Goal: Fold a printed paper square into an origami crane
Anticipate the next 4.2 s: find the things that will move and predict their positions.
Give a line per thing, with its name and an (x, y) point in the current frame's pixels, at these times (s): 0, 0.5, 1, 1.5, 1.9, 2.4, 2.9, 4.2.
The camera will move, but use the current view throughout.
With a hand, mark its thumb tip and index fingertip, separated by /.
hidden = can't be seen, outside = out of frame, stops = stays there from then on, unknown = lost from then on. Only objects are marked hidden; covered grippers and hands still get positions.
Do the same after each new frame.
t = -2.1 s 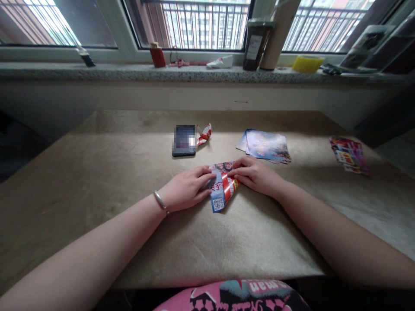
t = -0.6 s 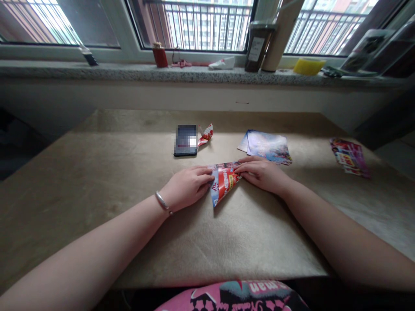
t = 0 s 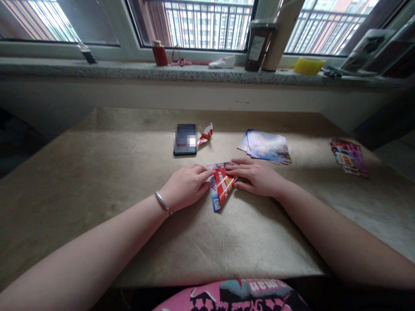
right hand: (234, 185)/(225, 174) (232, 186)/(220, 173) (234, 183)/(221, 176) (229, 186)/(218, 173) (228, 186)/(217, 173) (228, 186)/(217, 173) (227, 182)/(216, 172) (228, 184)/(219, 178)

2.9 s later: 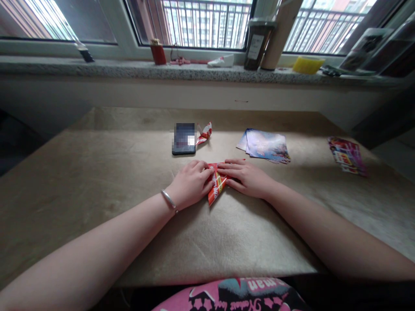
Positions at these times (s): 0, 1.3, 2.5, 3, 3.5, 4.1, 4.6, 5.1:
left hand: (215, 180)/(213, 174) (208, 181)/(213, 175) (209, 179)/(209, 176) (212, 180)/(213, 176) (216, 183)/(220, 175) (219, 187)/(222, 174) (220, 190)/(222, 174) (221, 191)/(222, 174)
right hand: (225, 182)/(215, 172) (226, 183)/(217, 177) (225, 184)/(215, 178) (226, 184)/(220, 181) (227, 185)/(222, 183) (229, 184)/(226, 186) (230, 187)/(225, 189) (231, 190)/(226, 192)

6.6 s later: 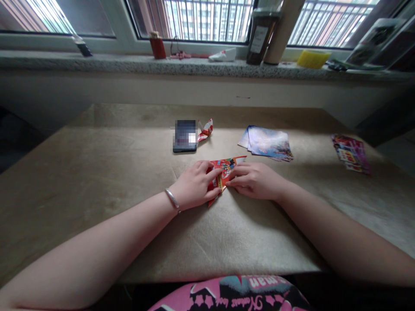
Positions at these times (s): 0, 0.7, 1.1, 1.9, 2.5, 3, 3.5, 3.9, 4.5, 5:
red and blue printed paper square: (223, 174) (224, 175) (224, 174) (224, 174) (224, 172) (224, 172) (224, 174) (223, 173) (223, 166) (224, 165)
left hand: (222, 190)/(223, 171) (222, 189)/(230, 172) (221, 188)/(230, 174) (222, 188)/(231, 174) (222, 189)/(227, 173) (221, 189)/(226, 174) (220, 189)/(225, 173) (216, 201)/(227, 188) (214, 180)/(223, 181) (215, 184)/(226, 177)
right hand: (234, 187)/(227, 188) (243, 175)/(236, 178) (247, 170)/(244, 171) (252, 161)/(252, 164) (234, 190)/(230, 192) (231, 192)/(224, 194) (242, 175)/(237, 178) (237, 176)/(233, 176) (234, 180)/(226, 181) (232, 179)/(223, 180)

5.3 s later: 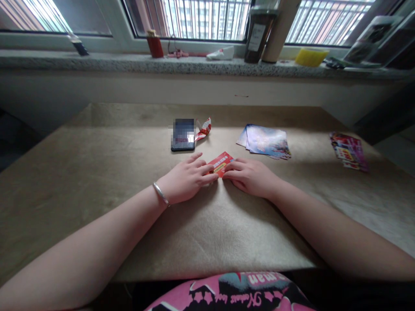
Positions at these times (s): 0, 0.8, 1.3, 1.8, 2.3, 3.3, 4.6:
left hand: (208, 181)/(219, 178) (207, 176)/(217, 174) (210, 176)/(219, 172) (206, 176)/(212, 173) (203, 175)/(206, 175) (190, 174)/(196, 179) (197, 175)/(207, 177)
right hand: (230, 178)/(222, 179) (229, 177)/(221, 176) (228, 174)/(219, 173) (230, 174)/(220, 174) (233, 175)/(221, 174) (234, 174)/(222, 174) (247, 170)/(233, 174)

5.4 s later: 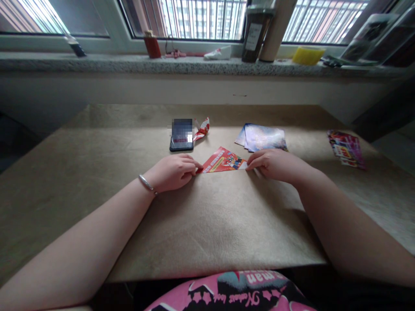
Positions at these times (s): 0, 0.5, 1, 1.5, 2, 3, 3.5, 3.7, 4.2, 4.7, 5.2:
red and blue printed paper square: (224, 162) (224, 162) (224, 161) (221, 160) (221, 160) (222, 173) (222, 179) (221, 179) (218, 179) (215, 178) (213, 178)
left hand: (191, 172)/(194, 178) (191, 172)/(194, 179) (192, 172)/(195, 178) (203, 176)/(213, 173) (203, 176)/(212, 173) (206, 180)/(217, 178) (205, 182)/(217, 175) (206, 181)/(216, 171) (207, 192)/(217, 169) (212, 186)/(216, 170) (207, 197)/(217, 168)
right hand: (259, 165)/(246, 172) (266, 163)/(254, 171) (267, 163)/(259, 170) (234, 172)/(225, 173) (233, 172)/(225, 172) (230, 167)/(229, 160) (229, 173)/(221, 162) (226, 179)/(221, 165) (226, 194)/(215, 173) (219, 198)/(217, 181) (221, 193)/(220, 189)

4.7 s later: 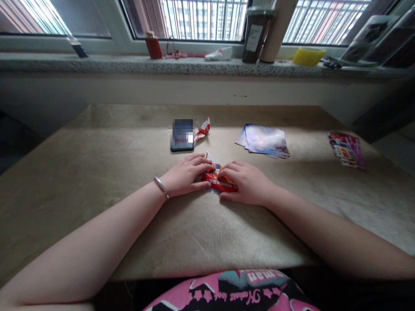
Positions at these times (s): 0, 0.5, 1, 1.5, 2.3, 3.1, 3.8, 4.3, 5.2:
red and blue printed paper square: (216, 178) (214, 178) (217, 176) (225, 176) (229, 174) (228, 175) (225, 176) (226, 175) (224, 167)
left hand: (213, 186)/(217, 170) (208, 197)/(218, 168) (208, 188)/(210, 155) (208, 188)/(209, 156) (209, 187)/(218, 168) (209, 186)/(222, 178) (210, 191)/(216, 171) (210, 181)/(211, 178) (206, 175)/(210, 175)
right hand: (220, 198)/(218, 181) (222, 193)/(221, 190) (228, 183)/(229, 186) (235, 173)/(243, 178) (246, 171)/(251, 174) (234, 177)/(223, 169) (236, 185)/(223, 173) (235, 186)/(225, 176) (244, 183)/(239, 183)

